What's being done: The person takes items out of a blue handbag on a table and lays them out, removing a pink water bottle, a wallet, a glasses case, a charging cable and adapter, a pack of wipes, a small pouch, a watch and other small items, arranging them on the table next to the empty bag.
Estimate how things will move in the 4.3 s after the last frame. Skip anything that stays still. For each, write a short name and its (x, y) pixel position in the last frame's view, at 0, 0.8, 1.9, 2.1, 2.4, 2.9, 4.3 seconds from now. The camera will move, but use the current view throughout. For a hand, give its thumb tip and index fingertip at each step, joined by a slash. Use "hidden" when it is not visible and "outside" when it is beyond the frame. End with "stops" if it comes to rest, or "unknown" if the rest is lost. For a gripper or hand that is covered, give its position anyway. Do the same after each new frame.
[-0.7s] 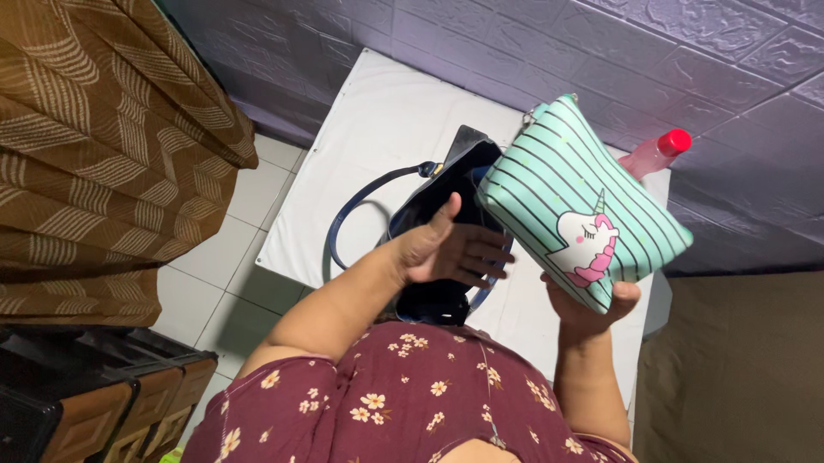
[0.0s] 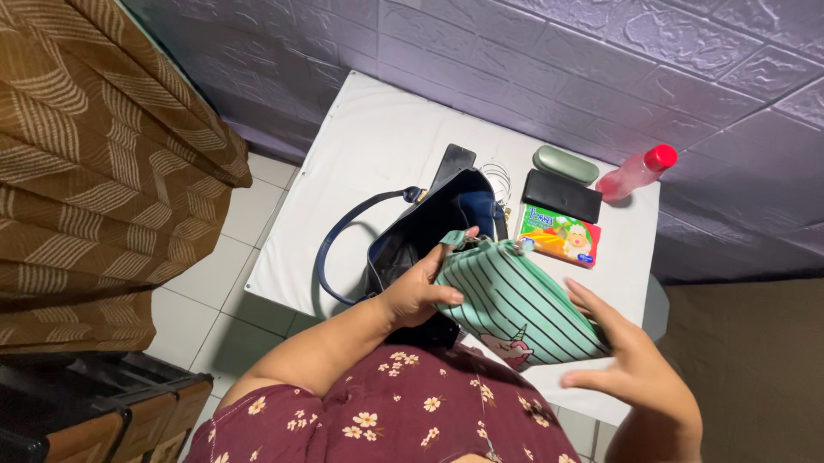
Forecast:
mint striped unicorn pouch: (521, 304) (502, 119) (495, 127) (502, 129) stops
navy blue handbag: (429, 251) (429, 251) (429, 251) (429, 251) (434, 252) (442, 261) (439, 252)
left hand: (459, 300)/(475, 231) (387, 111)/(401, 104) (410, 137)/(417, 127) (418, 207)/(426, 196) (405, 321)/(404, 309) (400, 314)/(405, 312) (420, 341)/(432, 334)
right hand: (558, 377)/(571, 283) (510, 148)/(519, 106) (510, 140)/(529, 107) (502, 203)/(517, 181) (456, 302)/(459, 290) (454, 317)/(462, 305) (435, 316)/(427, 311)

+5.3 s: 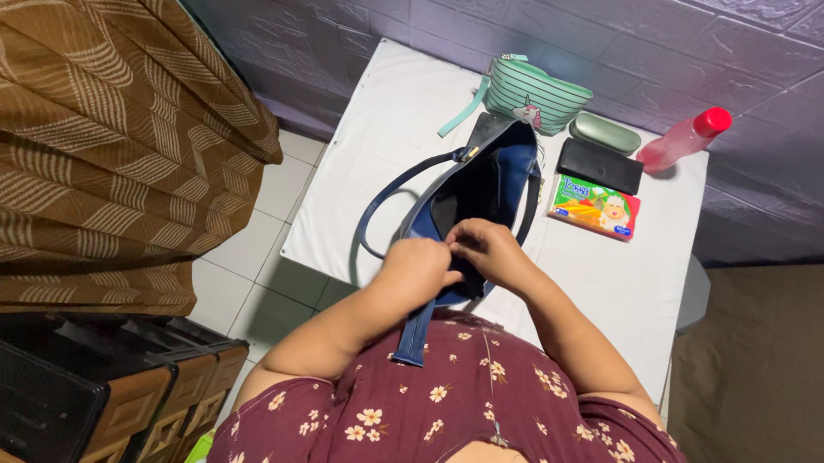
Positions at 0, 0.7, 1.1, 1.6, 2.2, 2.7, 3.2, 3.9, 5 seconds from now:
navy blue handbag: (470, 216) (465, 225) (456, 232) (457, 236) (460, 197) (463, 213) (463, 213) (467, 208) (413, 232)
left hand: (456, 279)/(436, 266) (430, 287)/(430, 287) (422, 308)/(421, 304) (448, 288)/(437, 275) (433, 220)/(442, 222) (461, 223)/(453, 202) (422, 242)/(403, 245) (451, 210)/(453, 179) (434, 258)/(434, 216)
right hand: (453, 248)/(452, 242) (447, 259)/(447, 250) (491, 189)/(486, 182) (530, 165)/(541, 161) (498, 290)/(491, 281) (449, 250)/(460, 215) (500, 257)/(530, 209) (651, 200)/(641, 152) (582, 295)/(591, 273)

